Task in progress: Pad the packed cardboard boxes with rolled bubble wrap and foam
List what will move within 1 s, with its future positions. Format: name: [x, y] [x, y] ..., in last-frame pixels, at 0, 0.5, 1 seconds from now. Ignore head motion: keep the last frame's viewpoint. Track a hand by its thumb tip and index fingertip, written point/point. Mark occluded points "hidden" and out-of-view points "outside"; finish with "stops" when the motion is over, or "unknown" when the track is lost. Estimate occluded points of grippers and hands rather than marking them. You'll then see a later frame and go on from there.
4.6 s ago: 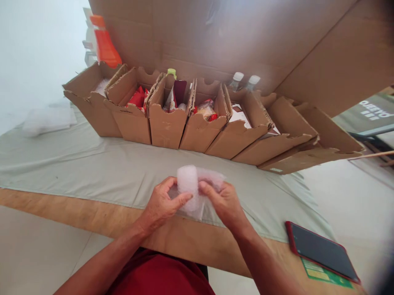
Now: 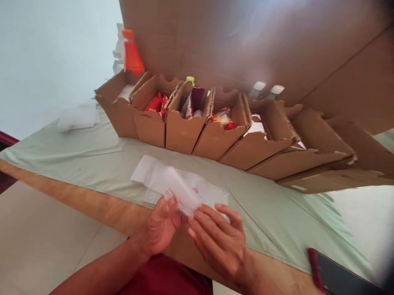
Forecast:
curled bubble wrap piece: [182, 192] [183, 212] [185, 220]
left hand: [180, 197]/[189, 184] [176, 211]/[182, 197] [171, 203]/[191, 203]
right hand: [197, 224]/[189, 223] [186, 228]/[187, 204] [189, 236]/[205, 202]

